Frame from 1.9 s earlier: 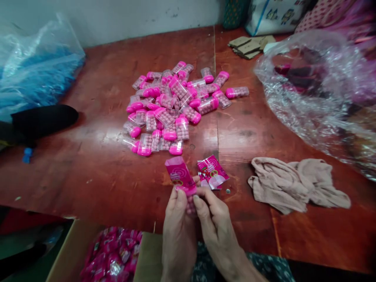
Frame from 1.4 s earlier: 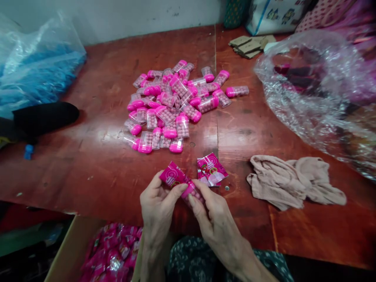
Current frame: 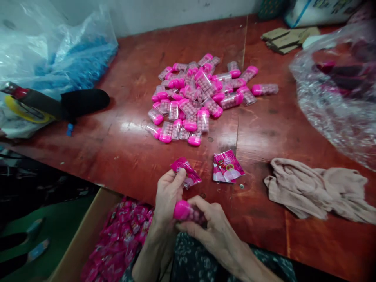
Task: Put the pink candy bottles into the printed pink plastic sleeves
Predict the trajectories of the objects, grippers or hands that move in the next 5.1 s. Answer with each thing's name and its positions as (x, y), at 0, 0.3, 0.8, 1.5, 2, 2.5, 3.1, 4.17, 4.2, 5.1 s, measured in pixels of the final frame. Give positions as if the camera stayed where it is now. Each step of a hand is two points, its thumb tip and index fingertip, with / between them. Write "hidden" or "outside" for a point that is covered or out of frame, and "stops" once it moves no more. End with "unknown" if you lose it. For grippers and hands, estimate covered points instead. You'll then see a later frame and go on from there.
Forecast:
pink-capped candy bottle: (189, 213) (227, 198) (226, 199) (224, 201) (241, 191) (228, 201) (233, 193) (225, 194) (226, 194) (216, 191)
printed pink plastic sleeve: (186, 172) (186, 175) (194, 186) (196, 192) (184, 184) (194, 184) (196, 184) (194, 189) (194, 189) (192, 186)
left hand: (187, 168)/(188, 170) (187, 171)/(188, 171) (189, 181)/(182, 173) (191, 188)/(202, 180) (177, 183)/(182, 177) (189, 181)/(193, 175) (191, 183)/(195, 174) (187, 189)/(197, 184) (186, 190)/(198, 187) (193, 180)/(199, 175)
right hand: (182, 228)/(185, 222) (209, 192)/(207, 185) (207, 191)/(207, 196) (214, 192)/(208, 186) (217, 184)/(224, 172) (202, 198)/(213, 178) (212, 181)/(218, 170) (207, 188)/(212, 190) (207, 189)/(211, 191) (208, 193)/(207, 197)

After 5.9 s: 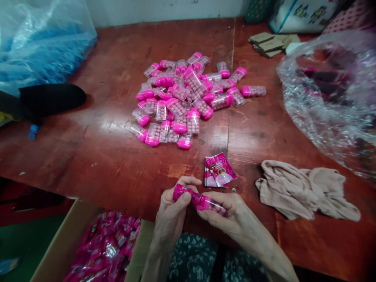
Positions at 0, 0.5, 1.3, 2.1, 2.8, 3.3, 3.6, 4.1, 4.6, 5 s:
pink-capped candy bottle: (211, 206) (213, 202) (214, 206) (207, 193) (207, 191) (203, 195) (202, 196) (200, 196) (198, 189) (204, 198)
printed pink plastic sleeve: (186, 196) (190, 186) (192, 182) (195, 167) (197, 167) (190, 169) (193, 172) (195, 169) (206, 169) (219, 176)
left hand: (190, 192)/(198, 193) (199, 193)/(190, 173) (204, 200)/(211, 192) (192, 181)/(199, 197) (197, 180)/(198, 185) (193, 179)/(199, 185) (200, 184)/(208, 186) (197, 188)/(204, 182) (205, 193)/(207, 198) (214, 201)/(217, 202)
right hand: (199, 209)/(198, 218) (198, 205)/(196, 202) (197, 213)/(190, 207) (205, 195)/(199, 204) (202, 197)/(201, 190) (197, 200)/(192, 188) (197, 204)/(192, 192) (211, 188)/(206, 172) (206, 187)/(199, 183) (201, 184)/(198, 185)

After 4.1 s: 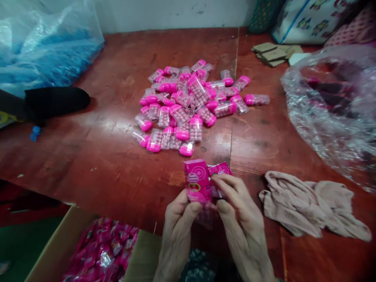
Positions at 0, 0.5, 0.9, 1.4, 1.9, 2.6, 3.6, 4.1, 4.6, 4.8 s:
pink-capped candy bottle: (203, 210) (201, 201) (207, 211) (199, 198) (193, 203) (199, 199) (195, 193) (190, 194) (193, 194) (193, 192)
printed pink plastic sleeve: (197, 180) (209, 180) (223, 188) (192, 172) (179, 180) (192, 172) (191, 169) (182, 174) (187, 182) (189, 183)
left hand: (200, 200)/(206, 194) (207, 206)/(210, 212) (217, 216)/(220, 216) (197, 191)/(200, 193) (196, 189)/(199, 183) (192, 190)/(205, 192) (183, 190)/(191, 192) (186, 181)/(194, 176) (190, 187)/(195, 188) (190, 190)/(193, 190)
right hand: (215, 202)/(209, 185) (209, 200)/(202, 195) (203, 196)/(200, 196) (202, 213)/(206, 192) (197, 216)/(193, 202) (207, 202)/(199, 195) (198, 197)/(194, 193) (195, 198)/(189, 193) (190, 203)/(196, 194) (192, 201)/(198, 196)

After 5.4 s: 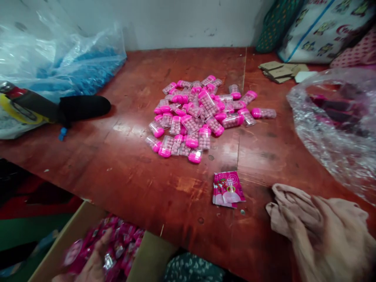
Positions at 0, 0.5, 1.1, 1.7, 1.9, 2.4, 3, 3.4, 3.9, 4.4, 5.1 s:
pink-capped candy bottle: (204, 138) (204, 138) (204, 138) (204, 138) (204, 138) (204, 138) (204, 138) (204, 138) (204, 138) (214, 143) (210, 201)
printed pink plastic sleeve: (228, 187) (228, 187) (220, 188) (218, 192) (214, 189) (196, 189) (194, 186) (192, 184) (185, 190) (170, 175) (188, 187)
right hand: (286, 220)/(306, 199) (308, 198)/(299, 196) (236, 192)/(230, 197) (222, 194)/(219, 195) (216, 193)/(213, 199) (204, 190)/(205, 190) (204, 178)/(204, 193) (201, 176)/(202, 192) (194, 175)/(201, 197) (206, 150)/(207, 147) (216, 209)/(209, 187)

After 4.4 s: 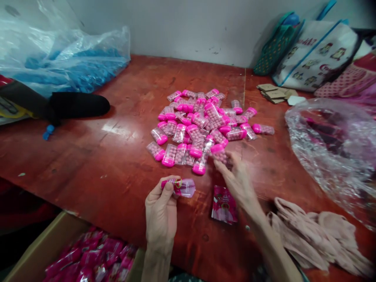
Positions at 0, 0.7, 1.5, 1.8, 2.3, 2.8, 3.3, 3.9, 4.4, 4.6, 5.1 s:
pink-capped candy bottle: (220, 155) (219, 217) (216, 207) (216, 206) (215, 207) (217, 206) (216, 208) (211, 210) (210, 210) (208, 211) (215, 209)
printed pink plastic sleeve: (179, 187) (199, 201) (200, 184) (202, 181) (207, 180) (207, 180) (205, 182) (196, 180) (195, 181) (194, 183) (198, 184)
left hand: (173, 181)/(174, 178) (197, 193)/(202, 187) (206, 197)/(202, 187) (207, 198)/(205, 194) (206, 199)/(208, 196) (205, 203)/(214, 199) (200, 196)/(203, 194) (193, 195)/(196, 198) (199, 189)/(202, 191) (199, 190)/(200, 193) (205, 195)/(205, 199)
right hand: (216, 163)/(215, 159) (229, 227)/(219, 202) (219, 220)/(218, 193) (220, 218)/(221, 191) (215, 216)/(221, 193) (220, 215)/(220, 194) (220, 213)/(218, 194) (214, 221)/(217, 199) (213, 222)/(215, 194) (211, 222)/(217, 195) (215, 222)/(220, 196)

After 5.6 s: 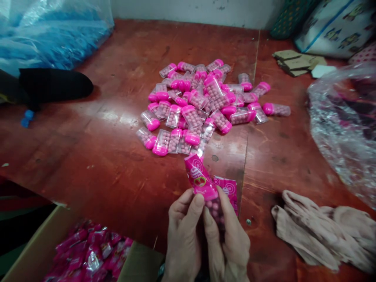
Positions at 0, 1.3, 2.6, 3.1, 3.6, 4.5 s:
pink-capped candy bottle: (214, 206) (221, 229) (221, 226) (212, 206) (208, 206) (196, 213)
printed pink plastic sleeve: (200, 177) (259, 212) (221, 183) (199, 178) (195, 180) (184, 171)
left hand: (206, 197)/(207, 192) (237, 239)/(231, 244) (219, 203)/(221, 201) (203, 190)/(208, 200) (196, 189)/(201, 197) (182, 170)/(189, 177)
right hand: (209, 216)/(222, 189) (223, 224)/(223, 215) (222, 202)/(212, 197) (210, 214)/(204, 210) (208, 211)/(200, 217) (201, 228)/(195, 220)

